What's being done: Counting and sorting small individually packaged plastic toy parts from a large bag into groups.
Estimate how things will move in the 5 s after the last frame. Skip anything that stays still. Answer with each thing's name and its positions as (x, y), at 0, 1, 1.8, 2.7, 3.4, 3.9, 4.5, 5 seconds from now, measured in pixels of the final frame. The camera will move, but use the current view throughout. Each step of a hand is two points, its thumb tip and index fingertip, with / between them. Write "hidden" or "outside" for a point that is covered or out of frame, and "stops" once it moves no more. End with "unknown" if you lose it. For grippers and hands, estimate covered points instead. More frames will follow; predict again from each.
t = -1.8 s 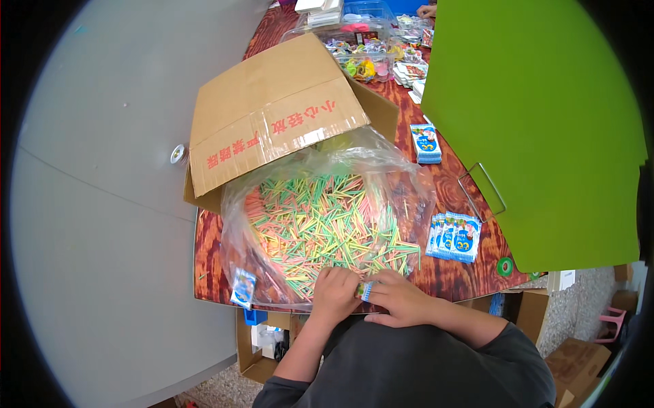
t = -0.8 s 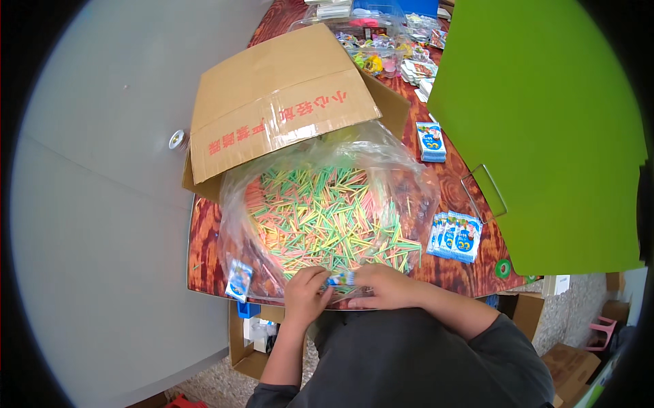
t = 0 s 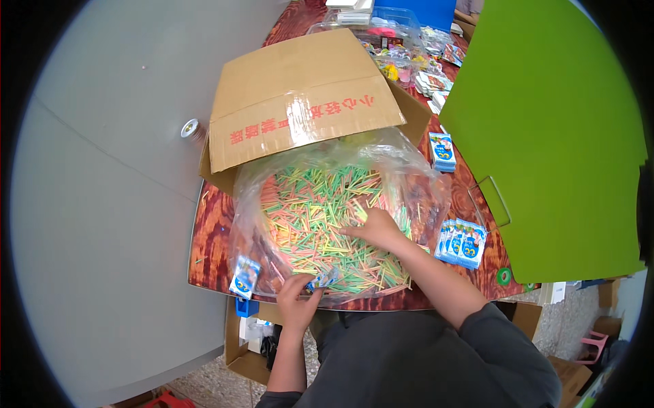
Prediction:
blue and white packet: (322, 280) (356, 268) (345, 274) (400, 312) (350, 279) (346, 287) (350, 288) (347, 292)
bunch of colorful sticks: (359, 213) (389, 257) (386, 254) (381, 264) (390, 280) (400, 271) (408, 268) (411, 273)
left hand: (321, 288)/(312, 277) (366, 282)/(370, 267) (355, 284)/(360, 272) (381, 307)/(388, 295) (351, 295)/(362, 287) (363, 299)/(357, 276) (364, 302)/(357, 283) (362, 305)/(356, 288)
right hand: (343, 232)/(358, 217) (366, 254)/(376, 252) (361, 253)/(360, 256) (368, 262)/(368, 256) (367, 268)/(370, 266) (377, 257)/(381, 260) (385, 253)/(389, 255) (385, 257)/(391, 257)

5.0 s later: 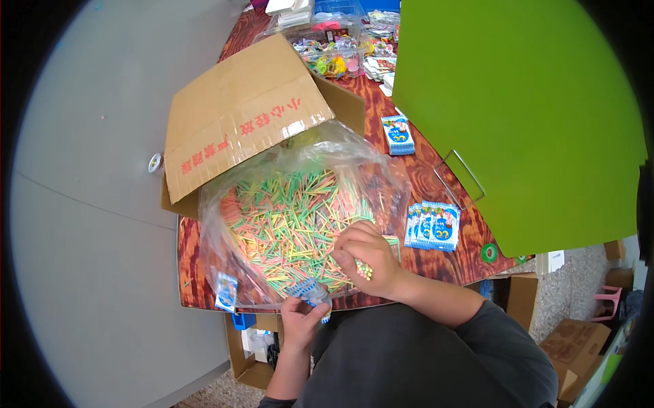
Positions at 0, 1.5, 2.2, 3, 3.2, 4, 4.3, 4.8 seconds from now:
blue and white packet: (312, 295) (341, 294) (348, 300) (342, 288) (354, 285) (369, 288) (374, 276) (440, 227)
bunch of colorful sticks: (364, 269) (366, 264) (372, 276) (348, 279) (354, 281) hidden hidden hidden
left hand: (327, 305)/(321, 290) (349, 299)/(338, 286) (352, 306)/(341, 286) (353, 296)/(340, 280) (357, 296)/(346, 276) (368, 289)/(366, 280) (369, 287)/(367, 275) (284, 278)/(279, 268)
right hand: (334, 257)/(340, 256) (340, 257)/(329, 293) (339, 282)/(324, 293) (344, 299)/(339, 266) (361, 287)/(346, 267) (374, 287)/(358, 280) (379, 286)/(369, 276) (437, 223)/(439, 215)

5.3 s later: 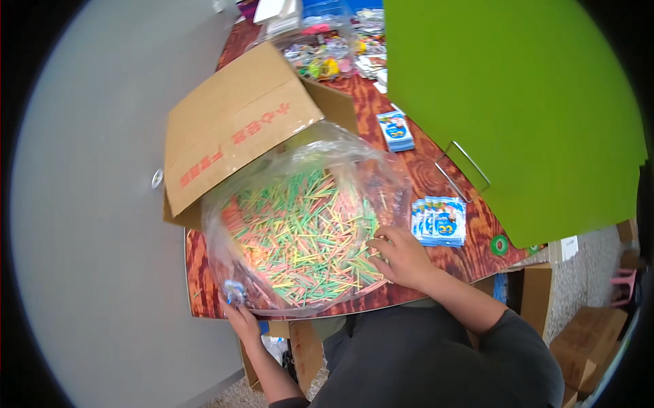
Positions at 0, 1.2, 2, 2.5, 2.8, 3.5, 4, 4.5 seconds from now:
blue and white packet: (235, 293) (237, 305) (324, 279) (331, 275) (334, 271) (353, 277) (341, 276) (345, 291)
bunch of colorful sticks: hidden (309, 191) (350, 218) (355, 237) (360, 245) (367, 243) (371, 241) (366, 260)
left hand: (246, 301)/(222, 291) (225, 316)/(222, 314) (335, 271)/(316, 282) (342, 271)/(325, 279) (339, 275)/(329, 268) (355, 287)/(345, 268) (341, 281)/(332, 270) (354, 287)/(352, 271)
right hand: (375, 259)/(372, 241) (318, 195)/(312, 189) (330, 230)/(349, 217) (338, 245)/(338, 244) (345, 267)/(342, 260) (355, 271)/(345, 254) (352, 262)/(361, 258) (345, 253)/(347, 265)

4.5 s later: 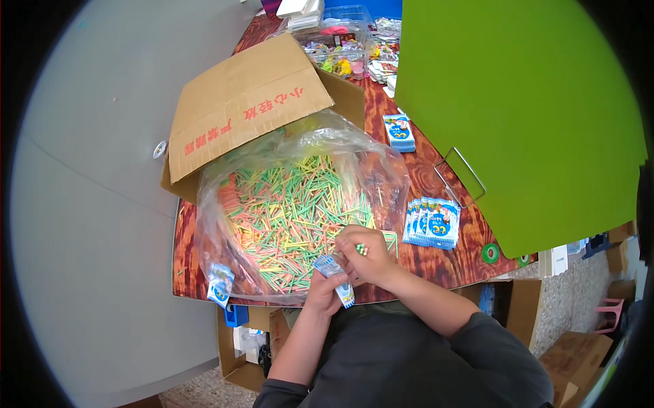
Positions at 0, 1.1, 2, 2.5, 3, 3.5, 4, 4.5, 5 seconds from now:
blue and white packet: (335, 279) (336, 278) (333, 276) (337, 263) (354, 272) (346, 282) (360, 282) (462, 235) (461, 236)
left hand: (344, 276)/(344, 260) (351, 283)/(341, 269) (354, 275)/(341, 264) (349, 270)/(340, 256) (358, 283)/(357, 273) (353, 288)/(353, 283) (360, 291)/(359, 281) (293, 274)/(292, 268) (215, 296)/(198, 286)
right hand: (340, 239)/(340, 252) (333, 255)/(314, 259) (330, 271)/(326, 232) (349, 262)/(344, 249) (355, 284)/(346, 264) (354, 281)/(342, 274) (371, 279)/(360, 270) (463, 226)/(468, 216) (464, 231)/(474, 216)

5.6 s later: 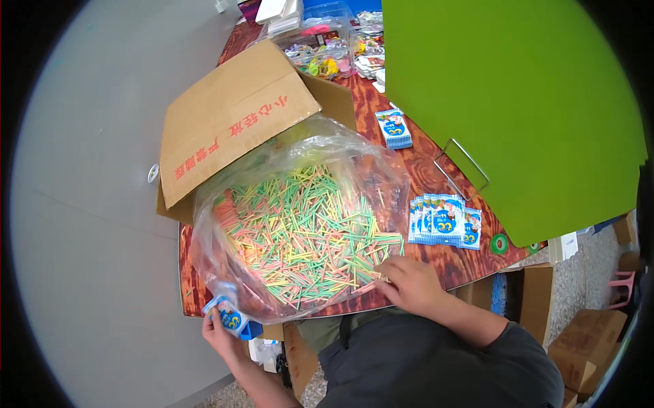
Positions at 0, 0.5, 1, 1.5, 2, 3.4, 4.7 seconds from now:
blue and white packet: (227, 316) (335, 303) (348, 302) (351, 301) (344, 300) (353, 314) (354, 304)
left hand: (215, 313)/(213, 308) (333, 295)/(329, 289) (353, 297)/(348, 292) (353, 299)/(348, 291) (344, 297)/(342, 285) (352, 315)/(346, 290) (346, 309)/(349, 293)
right hand: (379, 282)/(380, 267) (347, 311)/(349, 307) (367, 315)/(361, 306) (369, 306)/(363, 295) (359, 304)/(360, 294) (361, 345)/(359, 331) (350, 335)/(346, 313)

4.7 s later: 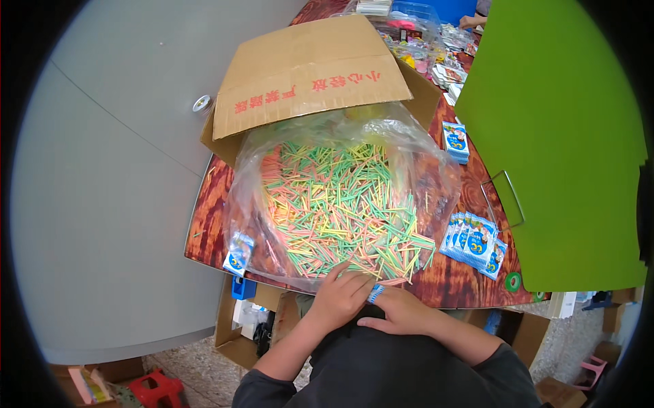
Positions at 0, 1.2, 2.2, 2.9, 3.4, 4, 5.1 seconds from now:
blue and white packet: (376, 294) (355, 282) (335, 278) (327, 277) (323, 266) (341, 308) (334, 284)
bunch of colorful sticks: hidden hidden hidden (379, 195) (387, 208) (373, 249) (384, 270)
left hand: (364, 296)/(374, 282) (338, 285)/(341, 271) (324, 282)/(330, 263) (323, 279)/(325, 265) (346, 275)/(340, 253) (359, 292)/(361, 274) (346, 283)/(346, 270)
right hand: (361, 324)/(364, 301) (358, 319)/(359, 294) (337, 208)/(331, 189) (364, 202)/(379, 196) (366, 199)/(357, 220) (356, 247)/(359, 238) (363, 253)/(367, 256)

